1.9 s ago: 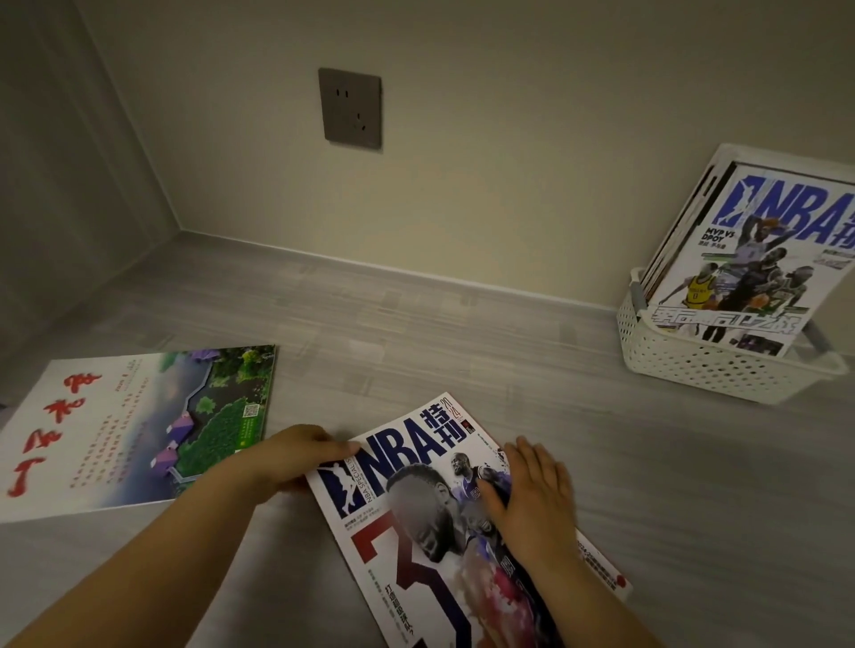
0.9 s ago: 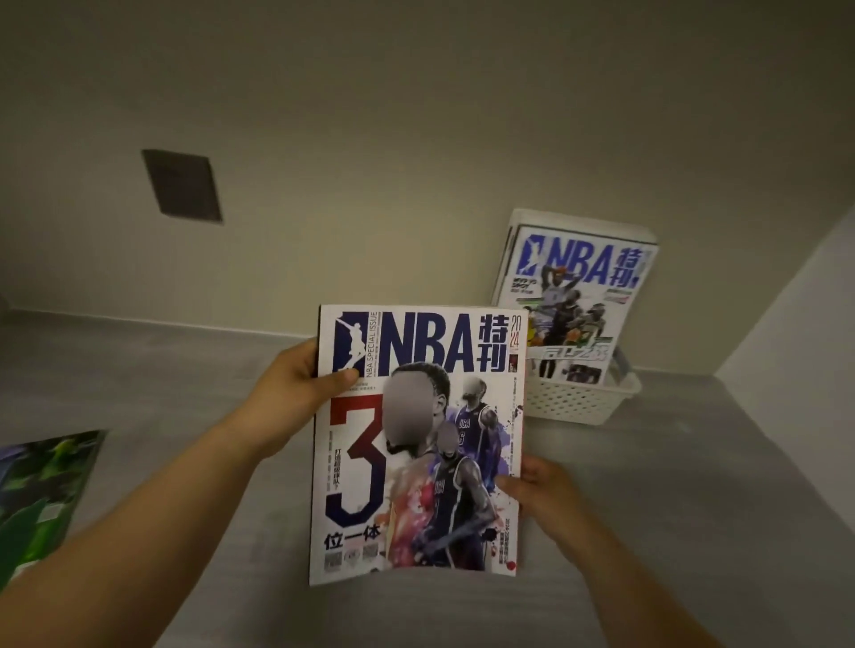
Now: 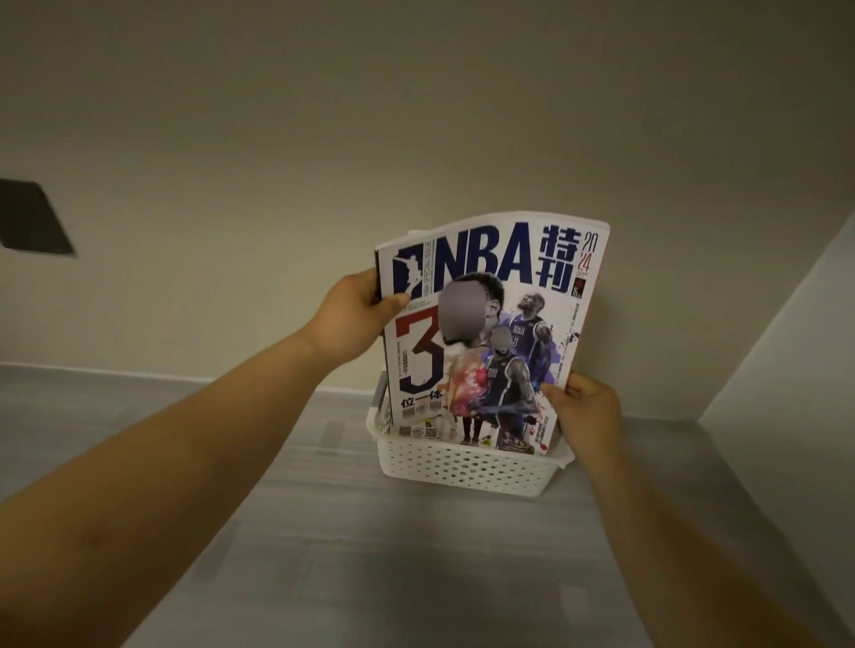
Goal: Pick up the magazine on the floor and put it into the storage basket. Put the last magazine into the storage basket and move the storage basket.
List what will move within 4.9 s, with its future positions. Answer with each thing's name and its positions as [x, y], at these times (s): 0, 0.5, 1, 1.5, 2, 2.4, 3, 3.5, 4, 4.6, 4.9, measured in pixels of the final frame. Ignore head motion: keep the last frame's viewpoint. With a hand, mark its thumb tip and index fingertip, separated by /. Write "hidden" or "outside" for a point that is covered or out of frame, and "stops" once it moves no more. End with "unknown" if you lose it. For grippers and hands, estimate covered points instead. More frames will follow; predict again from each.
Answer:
NBA magazine with a large 3 on the cover: [484, 341] [486, 365] [485, 364] [492, 360] stops
white and green magazine with red calligraphy: outside outside outside outside outside outside outside outside outside outside [286, 387]
left hand: [406, 289]/[417, 279] [413, 309]/[397, 285] [417, 324]/[412, 305] [384, 372]/[363, 335] outside outside outside outside outside outside [186, 342]/[197, 310]
right hand: [541, 387]/[541, 392] [540, 403]/[546, 384] [530, 377]/[549, 342] [523, 410]/[545, 372] [57, 573]/[73, 528] outside outside outside outside [143, 546]/[157, 536] [405, 457]/[403, 431]

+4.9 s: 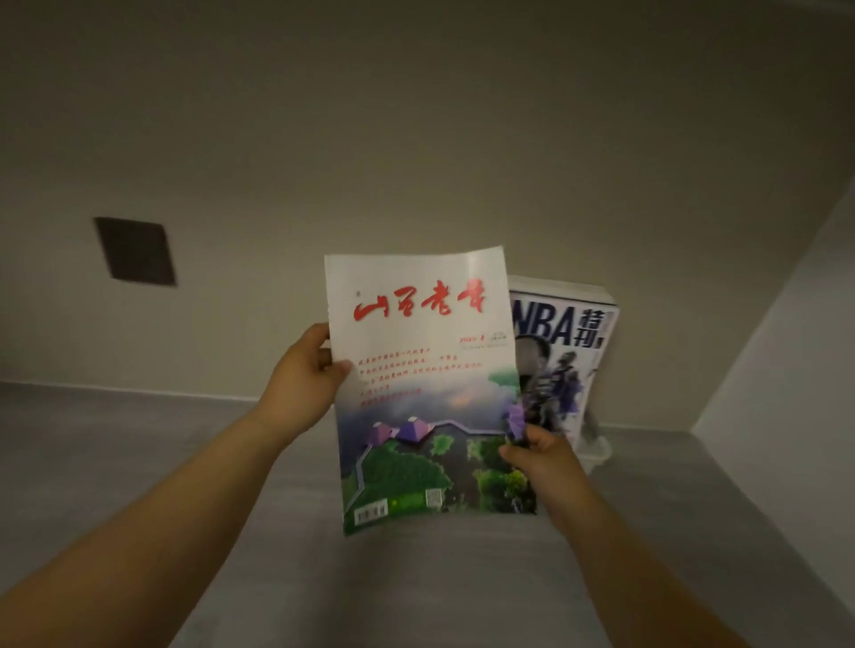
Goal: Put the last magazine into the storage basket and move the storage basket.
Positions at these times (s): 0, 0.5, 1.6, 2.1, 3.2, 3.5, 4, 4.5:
white and green magazine with red calligraphy: [427, 387] [572, 349] [538, 374] [529, 374] [850, 589] outside outside outside
white perforated storage basket holding magazines: [588, 452] [588, 452] [588, 452] [474, 508] outside outside outside outside
left hand: [346, 355]/[345, 331] [496, 320]/[494, 309] [469, 364]/[438, 338] [465, 416]/[442, 407] [665, 543]/[645, 534] outside/[795, 631] outside outside
right hand: [498, 447]/[490, 428] [602, 406]/[588, 387] [574, 409]/[594, 386] [557, 421]/[553, 408] outside outside outside outside

